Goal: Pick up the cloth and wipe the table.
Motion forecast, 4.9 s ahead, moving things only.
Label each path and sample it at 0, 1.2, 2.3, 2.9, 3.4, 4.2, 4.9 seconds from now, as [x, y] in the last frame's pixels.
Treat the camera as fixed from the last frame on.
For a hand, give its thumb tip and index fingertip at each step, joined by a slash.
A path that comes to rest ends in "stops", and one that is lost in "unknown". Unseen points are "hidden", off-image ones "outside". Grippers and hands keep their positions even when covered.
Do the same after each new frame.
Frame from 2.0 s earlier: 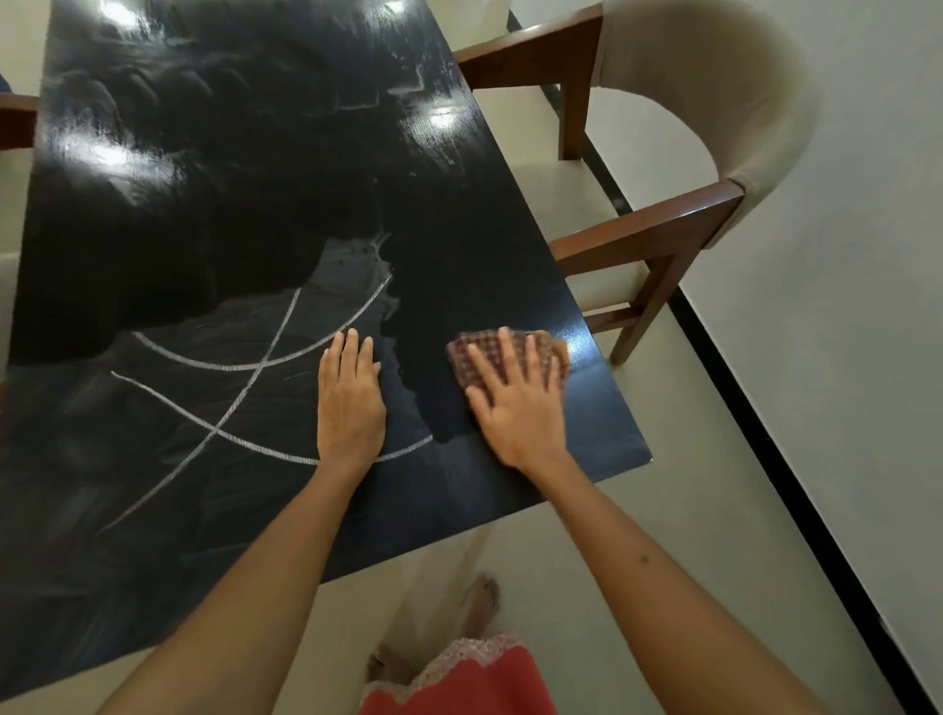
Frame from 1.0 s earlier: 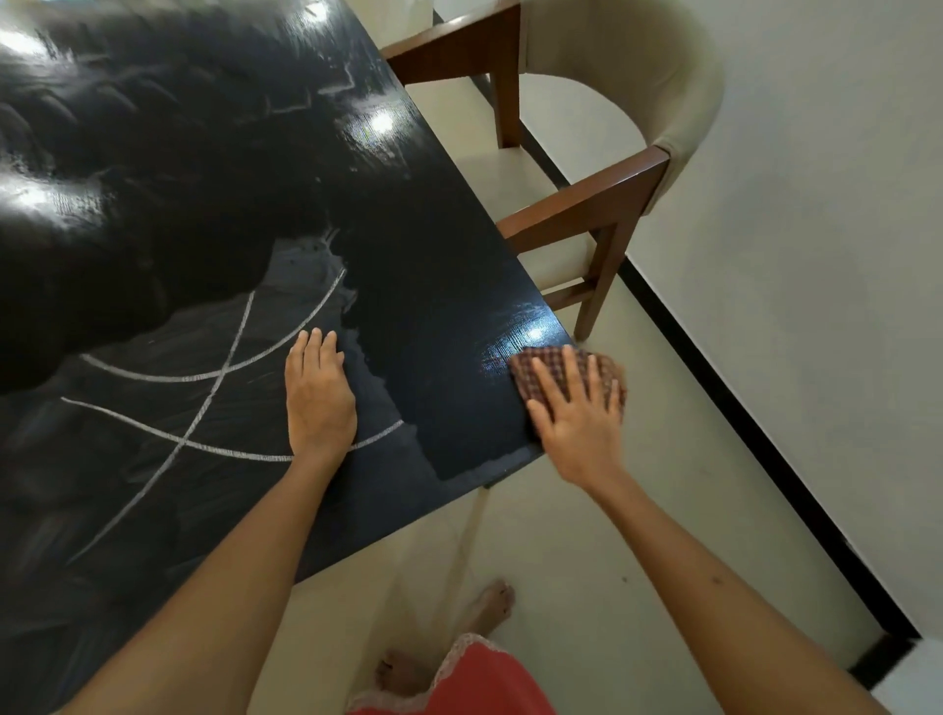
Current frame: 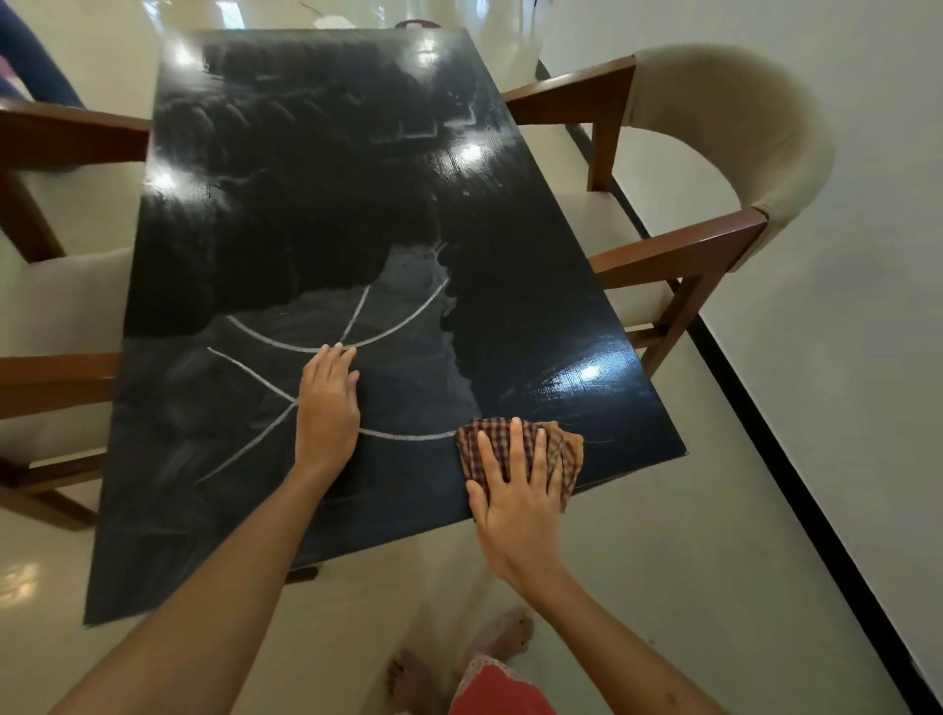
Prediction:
checkered brown cloth: [519, 457] [435, 422] [360, 365] [456, 322] [315, 323] [311, 270] [447, 244]
left hand: [349, 374]/[347, 350] [301, 415]/[302, 386] [279, 415]/[275, 383] [271, 373]/[266, 356] [269, 374]/[258, 354] [263, 372]/[256, 351] [262, 370]/[258, 351]
right hand: [476, 481]/[489, 436] [387, 445]/[399, 401] [312, 389]/[322, 348] [416, 330]/[428, 298] [273, 350]/[277, 315] [269, 291]/[275, 259] [408, 249]/[422, 225]

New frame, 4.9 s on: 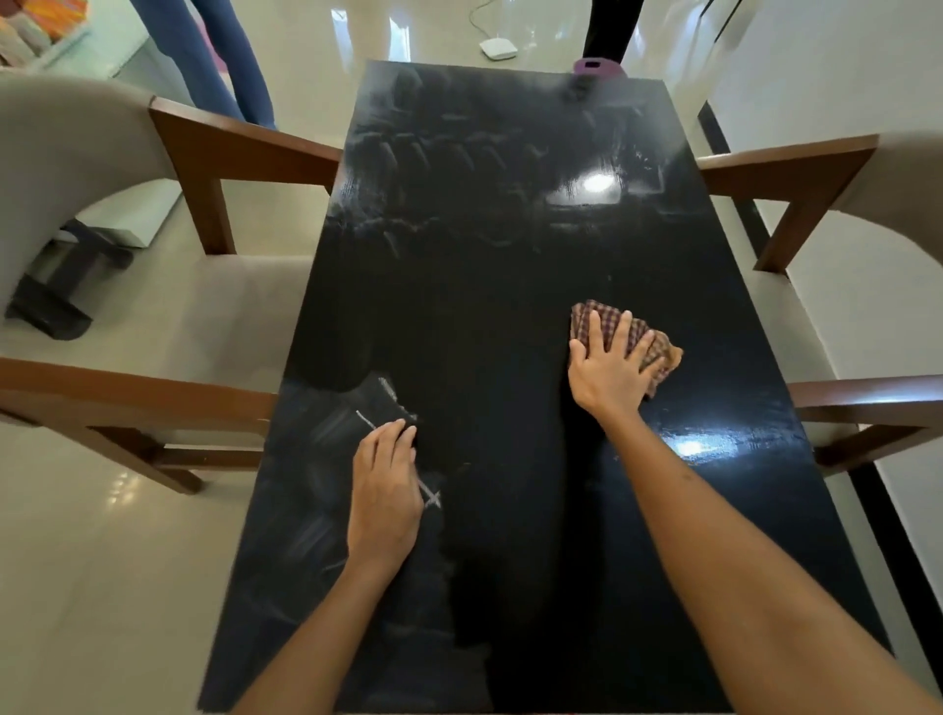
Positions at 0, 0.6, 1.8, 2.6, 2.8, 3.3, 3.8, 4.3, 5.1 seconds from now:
checkered brown cloth: [622, 343] [307, 357] [394, 473] [335, 564] [483, 596] [257, 643] [538, 675] outside outside
left hand: [409, 456]/[407, 431] [248, 474]/[264, 447] [210, 491]/[225, 461] [227, 517]/[248, 483] [226, 534]/[248, 498] [192, 578]/[216, 535] [242, 620]/[235, 580] [579, 683]/[568, 621] outside
right hand: [577, 341]/[596, 314] [264, 382]/[269, 345] [349, 487]/[372, 441] [282, 586]/[305, 528] [428, 602]/[459, 552] [165, 697]/[189, 621] outside/[498, 659] outside outside

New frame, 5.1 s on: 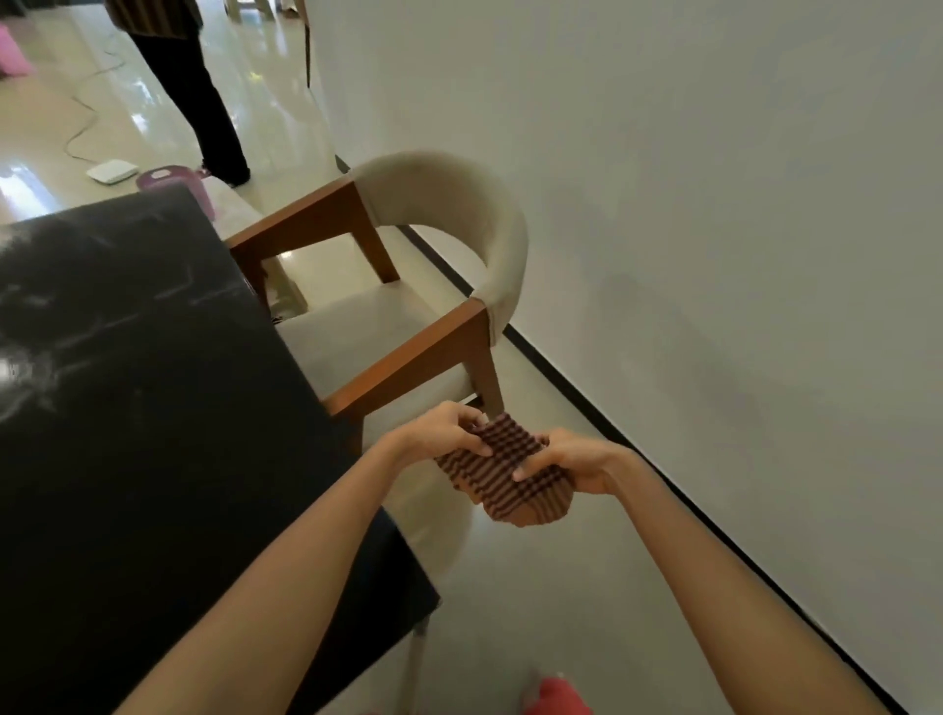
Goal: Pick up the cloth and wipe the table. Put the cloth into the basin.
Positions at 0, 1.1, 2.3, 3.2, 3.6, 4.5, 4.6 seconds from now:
checkered brown cloth: [508, 472] [412, 200] [319, 170] [194, 144] [163, 188] [152, 148] [154, 148]
left hand: [491, 447]/[493, 439] [400, 184]/[400, 188] [303, 148]/[299, 166] [184, 136]/[180, 142] [158, 184]/[158, 190] [157, 137]/[151, 149] [160, 139]/[153, 150]
right hand: [515, 481]/[507, 462] [418, 174]/[417, 162] [306, 149]/[300, 156] [192, 126]/[184, 131] [155, 173]/[154, 179] [115, 123]/[114, 120] [115, 128]/[114, 124]

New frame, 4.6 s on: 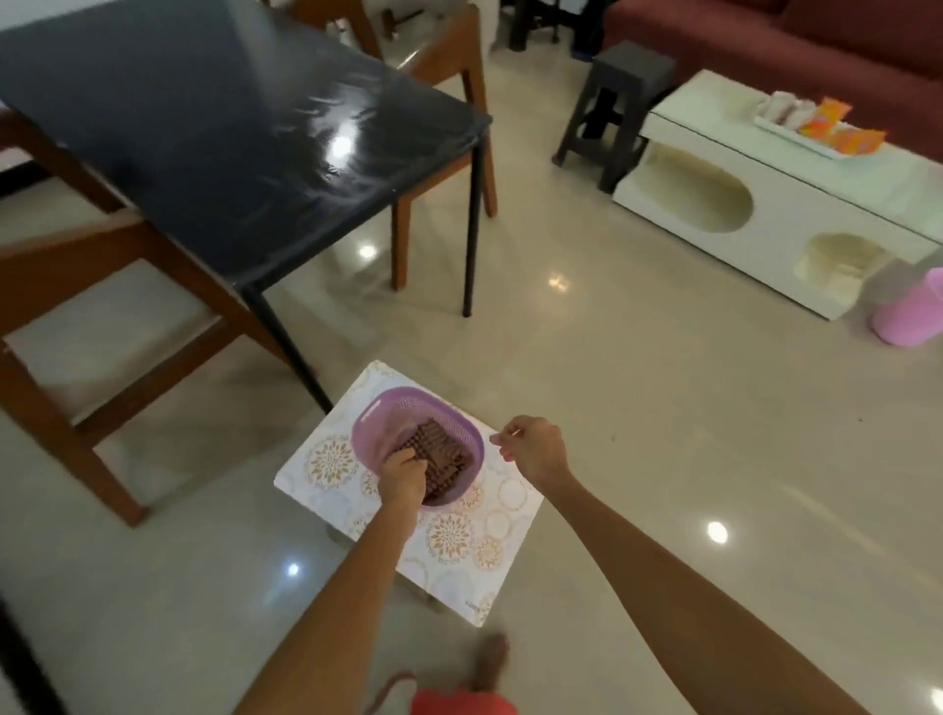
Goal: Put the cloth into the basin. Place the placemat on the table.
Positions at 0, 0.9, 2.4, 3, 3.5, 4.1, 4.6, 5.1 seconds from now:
white floral placemat: [415, 488] [433, 487] [430, 308] [428, 434] [434, 429] [431, 382] [442, 273] [384, 143]
white floral placemat: hidden hidden hidden hidden [410, 525] [413, 495] [368, 492] [368, 492]
left hand: [421, 471]/[422, 443] [400, 492]/[396, 495] [383, 449]/[374, 461] [389, 504]/[358, 508] [386, 548]/[373, 531] [395, 498]/[364, 519] [411, 389]/[395, 382] [351, 247]/[333, 236]
right hand: [495, 439]/[501, 445] [485, 439]/[479, 412] [498, 266]/[478, 266] [490, 386]/[489, 379] [509, 372]/[500, 366] [518, 344]/[508, 336] [521, 266]/[517, 259] [454, 146]/[447, 144]

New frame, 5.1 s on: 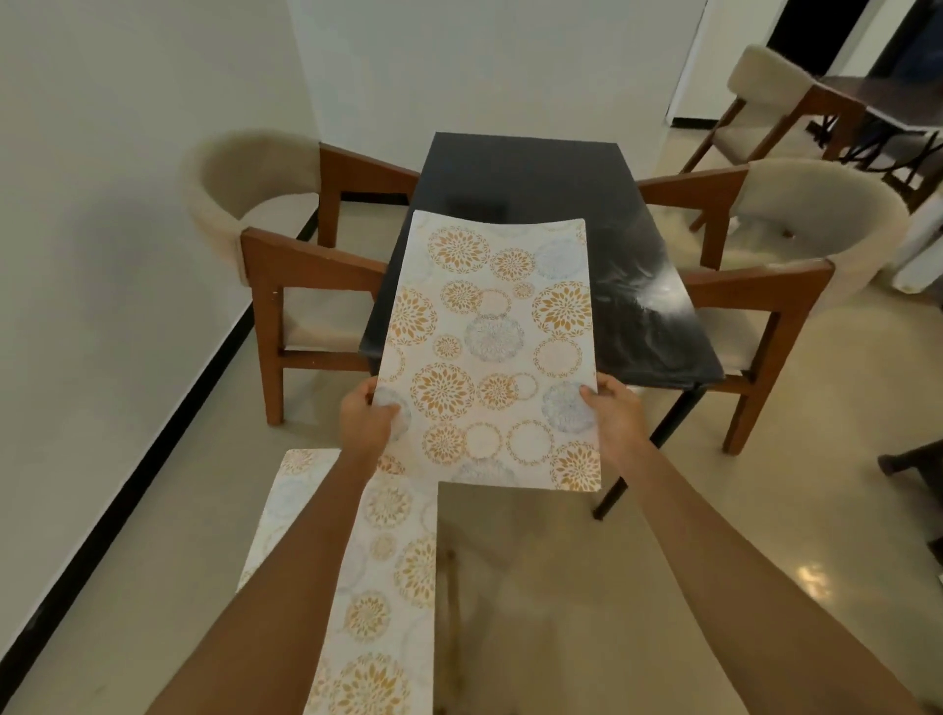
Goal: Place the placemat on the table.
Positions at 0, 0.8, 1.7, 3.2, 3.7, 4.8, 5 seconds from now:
white floral placemat: [492, 348] [497, 233] [472, 235] [473, 223] stops
white floral placemat: [351, 582] [351, 582] [351, 582] [351, 582] [351, 582] [365, 573] [374, 530]
left hand: [391, 403]/[391, 385] [430, 263]/[423, 264] [412, 259]/[397, 263] [427, 241]/[412, 244] [407, 324]/[397, 332] [310, 650]/[295, 620] [280, 652]/[274, 608]
right hand: [580, 391]/[578, 383] [565, 251]/[564, 237] [524, 244]/[526, 242] [509, 237]/[516, 236] [482, 310]/[488, 313] [432, 641]/[425, 617] [454, 610]/[436, 592]

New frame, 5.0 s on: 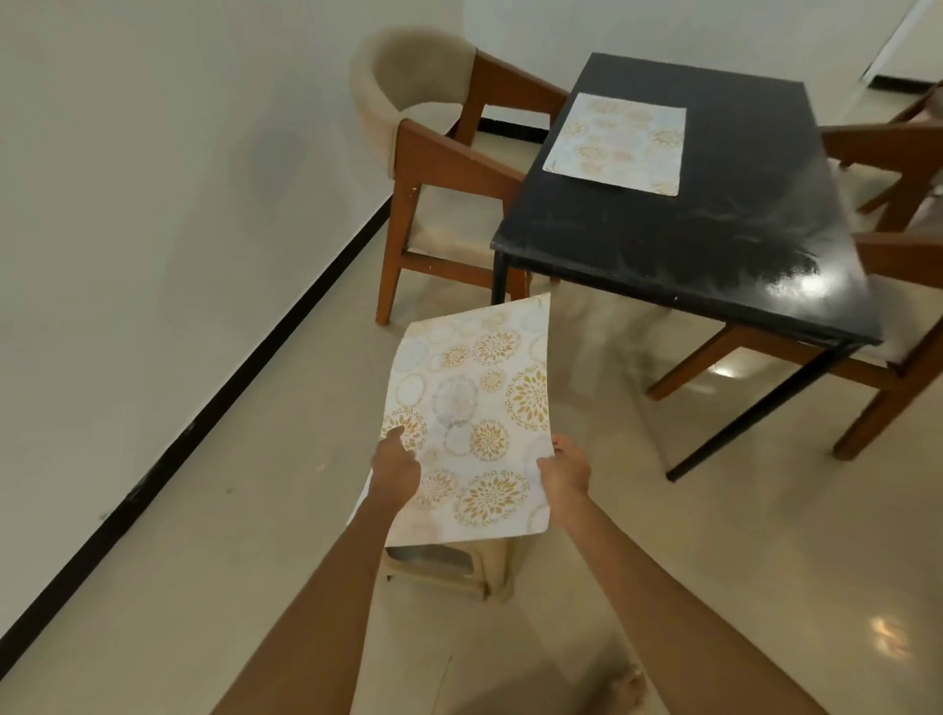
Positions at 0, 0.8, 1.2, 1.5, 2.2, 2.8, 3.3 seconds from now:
white floral placemat: [463, 420] [710, 250] [784, 199] [783, 161] [758, 159] stops
left hand: [403, 456]/[399, 427] [608, 283]/[609, 276] [691, 216]/[690, 208] [705, 176]/[699, 171] [684, 172]/[679, 173] [687, 176]/[684, 174] [689, 173]/[688, 172]
right hand: [550, 467]/[537, 447] [801, 305]/[795, 288] [860, 249]/[862, 238] [847, 202]/[851, 196] [824, 191]/[824, 192] [831, 189]/[824, 193] [832, 188]/[830, 194]

